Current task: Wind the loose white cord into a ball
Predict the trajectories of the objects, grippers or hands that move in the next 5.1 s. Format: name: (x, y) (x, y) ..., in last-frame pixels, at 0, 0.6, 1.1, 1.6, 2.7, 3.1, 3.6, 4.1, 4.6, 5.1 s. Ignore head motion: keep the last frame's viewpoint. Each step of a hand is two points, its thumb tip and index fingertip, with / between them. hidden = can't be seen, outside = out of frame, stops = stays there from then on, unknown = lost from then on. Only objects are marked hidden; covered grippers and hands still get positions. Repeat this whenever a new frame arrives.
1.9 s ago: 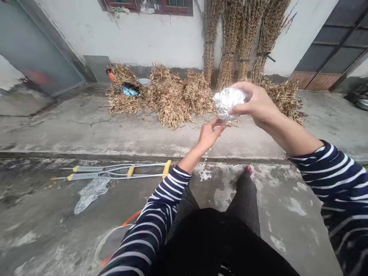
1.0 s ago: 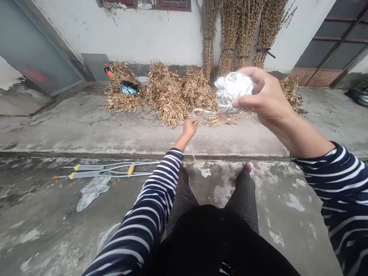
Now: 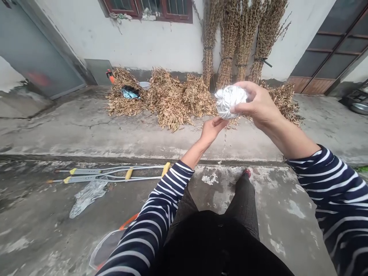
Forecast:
ball of white cord: (231, 102) (239, 89) (251, 49) (236, 94) (226, 105) (228, 106) (231, 106) (231, 110) stops
left hand: (229, 121)/(229, 121) (203, 153)/(202, 157) (245, 173)/(242, 180) (206, 159)/(206, 155) (227, 148)/(227, 151) (221, 135)/(222, 134) (228, 134)/(227, 136) (230, 134)/(228, 136) (232, 137)/(230, 140) (228, 137)/(226, 141)
right hand: (230, 111)/(232, 89) (239, 102)/(244, 77) (245, 72)/(258, 31) (234, 104)/(237, 83) (227, 113)/(224, 93) (228, 115)/(227, 95) (231, 115)/(227, 97) (233, 117)/(229, 99) (229, 119)/(233, 99) (226, 126)/(225, 101)

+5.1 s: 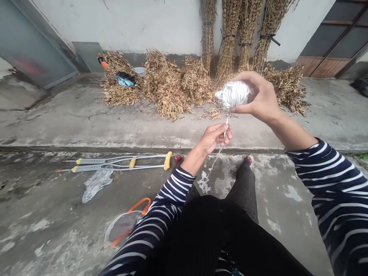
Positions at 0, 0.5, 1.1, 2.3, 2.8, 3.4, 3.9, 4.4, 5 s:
ball of white cord: (234, 94) (232, 102) (231, 129) (245, 103) (236, 100) (259, 92) (261, 69) (242, 89) (242, 87)
left hand: (231, 124)/(228, 129) (234, 139)/(233, 141) (236, 141)/(236, 145) (215, 157)/(215, 158) (237, 129)/(236, 133) (219, 171)/(220, 171) (216, 154)/(216, 147) (240, 135)/(238, 138) (211, 145)/(213, 144)
right hand: (229, 112)/(228, 82) (229, 115)/(228, 94) (232, 138)/(228, 124) (241, 108)/(237, 108) (232, 108)/(227, 109) (253, 96)/(249, 96) (253, 77)/(247, 78) (237, 96)/(233, 95) (240, 89)/(233, 89)

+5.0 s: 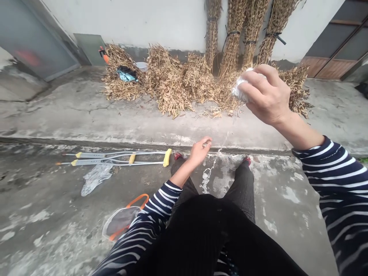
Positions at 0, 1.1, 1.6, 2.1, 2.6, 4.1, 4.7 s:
ball of white cord: (246, 85) (236, 105) (227, 147) (223, 156) (227, 148) (243, 144) (243, 153)
left hand: (212, 144)/(213, 143) (216, 152)/(216, 160) (208, 114)/(215, 109) (209, 126)/(211, 127) (222, 142)/(222, 136) (223, 139)/(225, 137) (224, 148)/(221, 151)
right hand: (243, 87)/(237, 87) (239, 107)/(229, 104) (229, 154)/(224, 139) (227, 165)/(220, 150) (233, 156)/(227, 137) (248, 152)/(248, 130) (251, 161)/(247, 141)

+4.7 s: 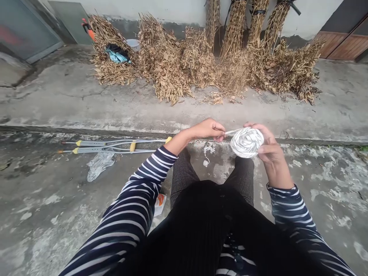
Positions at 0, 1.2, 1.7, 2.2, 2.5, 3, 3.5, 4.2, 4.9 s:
ball of white cord: (247, 143) (308, 41) hidden (249, 58) (251, 45) (273, 24) (271, 30) (242, 68) (247, 47)
left hand: (226, 136)/(223, 140) (233, 76)/(229, 82) (245, 33)/(244, 49) (233, 113)/(226, 120) (237, 114)/(228, 119) (238, 128)/(229, 135) (218, 125)/(228, 132) (233, 89)/(232, 91) (238, 94)/(237, 97)
right hand: (255, 151)/(252, 130) (331, 80)/outside unknown

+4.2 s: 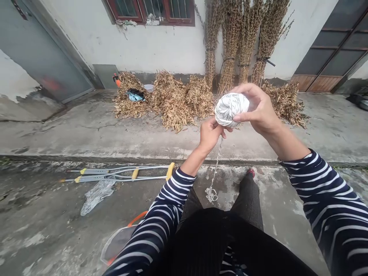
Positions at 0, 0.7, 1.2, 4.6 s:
ball of white cord: (231, 110) (233, 98) (229, 125) outside
left hand: (228, 120)/(228, 122) (232, 124)/(232, 126) (231, 137)/(231, 140) (228, 9)/(229, 30)
right hand: (232, 122)/(235, 96) (227, 110)/(228, 93) (225, 137)/(220, 124) outside

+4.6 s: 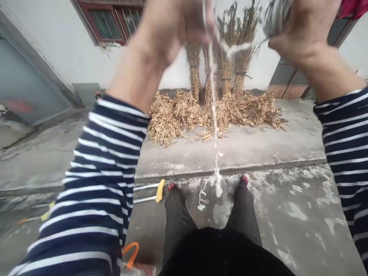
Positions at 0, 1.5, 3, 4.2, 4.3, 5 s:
ball of white cord: (278, 17) (236, 89) (234, 99) (238, 101) stops
left hand: (195, 46)/(198, 61) (220, 148)/(219, 151) (228, 139)/(225, 141) (213, 149)/(213, 146) (220, 156)/(220, 154) (214, 160)/(215, 160)
right hand: (273, 33)/outside (238, 92)/(228, 84) (236, 106)/(228, 94) (236, 105)/(234, 97) (237, 103)/(235, 95) (238, 110)/(234, 99)

